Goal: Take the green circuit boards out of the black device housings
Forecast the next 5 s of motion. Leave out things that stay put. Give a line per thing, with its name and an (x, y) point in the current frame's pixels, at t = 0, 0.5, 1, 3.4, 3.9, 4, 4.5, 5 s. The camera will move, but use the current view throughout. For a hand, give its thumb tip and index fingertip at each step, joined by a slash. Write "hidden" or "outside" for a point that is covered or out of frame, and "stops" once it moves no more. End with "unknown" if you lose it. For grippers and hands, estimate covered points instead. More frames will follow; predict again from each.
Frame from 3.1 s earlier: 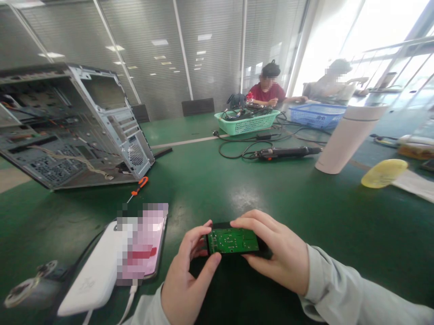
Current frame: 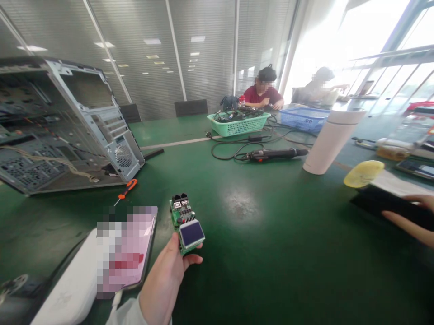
green circuit board with display: (186, 223) (186, 224) (207, 238) hidden hidden hidden (276, 235) (217, 235)
black device housing: hidden hidden (417, 211) (417, 211) (332, 227) (321, 229) (276, 238) (219, 244)
left hand: (178, 230)/(192, 229) (180, 229)/(195, 229) (205, 253)/(196, 237) (198, 249)/(205, 244) (197, 249)/(205, 243) (197, 249)/(205, 244) (198, 249)/(204, 237) (203, 250)/(197, 230)

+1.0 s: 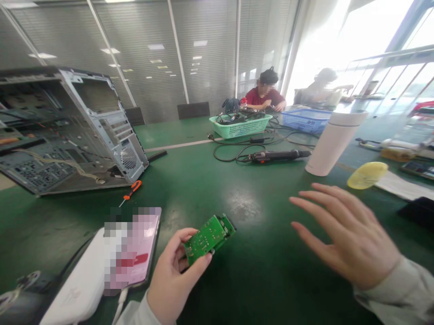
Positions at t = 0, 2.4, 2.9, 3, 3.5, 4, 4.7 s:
green circuit board with display: (209, 238) hidden hidden hidden (277, 236) (219, 235) (226, 217)
black device housing: (419, 213) (419, 213) (334, 228) (322, 231) (277, 239) (221, 244) (230, 230)
left hand: (207, 253)/(199, 237) (201, 248)/(207, 244) (200, 249)/(207, 243) (200, 249)/(207, 244) (201, 249)/(207, 237) (205, 249)/(199, 230) (193, 245)/(195, 225)

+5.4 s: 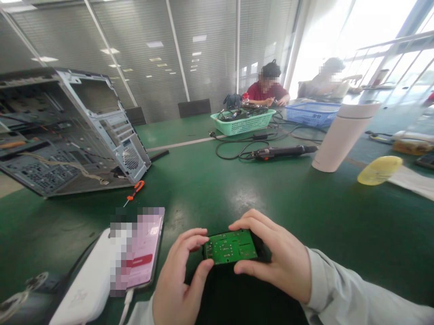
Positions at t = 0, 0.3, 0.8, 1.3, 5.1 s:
green circuit board with display: (230, 246) (228, 249) (197, 234) (204, 237) hidden
black device housing: (236, 247) (248, 244) (242, 233) (252, 211) (415, 217)
left hand: (202, 254)/(207, 243) (209, 264)/(206, 237) (186, 247)/(194, 234) (195, 244)/(213, 237) (216, 271)/(227, 260)
right hand: (230, 267)/(231, 232) (232, 262)/(231, 232) (242, 249)/(235, 205) (253, 200)/(250, 193) unknown

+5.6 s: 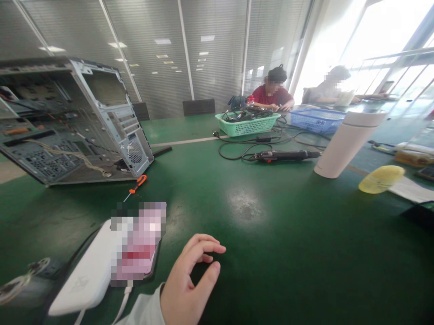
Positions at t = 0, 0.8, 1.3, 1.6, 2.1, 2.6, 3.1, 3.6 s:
green circuit board with display: hidden (239, 243) (236, 243) (234, 244) (231, 244) (232, 252) (232, 257) (212, 234)
black device housing: (420, 218) (243, 245) (235, 242) (241, 233) (234, 247) (239, 252) (236, 235) (247, 229)
left hand: (212, 262)/(224, 255) (212, 256)/(212, 230) (197, 242)/(209, 227) (191, 239)/(206, 223) (208, 253)/(211, 238) (206, 259)/(210, 246) (218, 266)/(219, 241) (202, 240)/(216, 242)

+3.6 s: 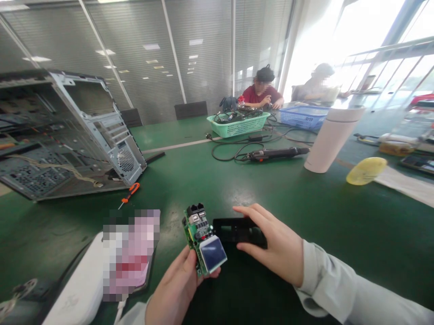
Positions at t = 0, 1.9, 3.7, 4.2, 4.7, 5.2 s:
green circuit board with display: (204, 239) (202, 240) (395, 197) (344, 212) (288, 228) (216, 249)
black device housing: (239, 232) hidden (400, 218) (345, 228) (288, 239) (219, 251)
left hand: (194, 247)/(210, 247) (204, 250)/(199, 240) (209, 263)/(213, 251) (208, 267)/(215, 254) (207, 263)/(214, 253) (206, 263)/(202, 235)
right hand: (242, 238)/(233, 209) (327, 227)/(321, 189) (401, 196)/(401, 193) unknown

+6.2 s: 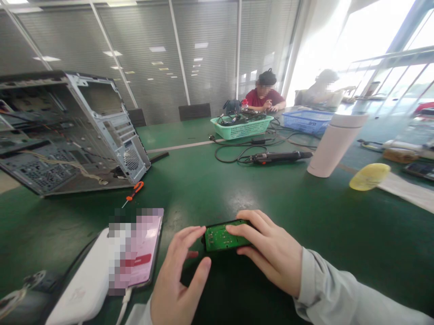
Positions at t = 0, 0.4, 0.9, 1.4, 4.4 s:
green circuit board with display: (227, 237) (229, 247) (229, 256) (202, 238) (208, 247)
black device housing: (228, 239) (231, 248) (231, 246) (240, 231) hidden
left hand: (202, 256)/(203, 232) (204, 258)/(207, 247) (214, 270)/(211, 242) (194, 255)/(195, 236) (216, 261)/(203, 246)
right hand: (242, 241)/(227, 231) (233, 262)/(225, 229) (231, 272)/(227, 237) (240, 247)/(236, 205) (247, 283)/(222, 264)

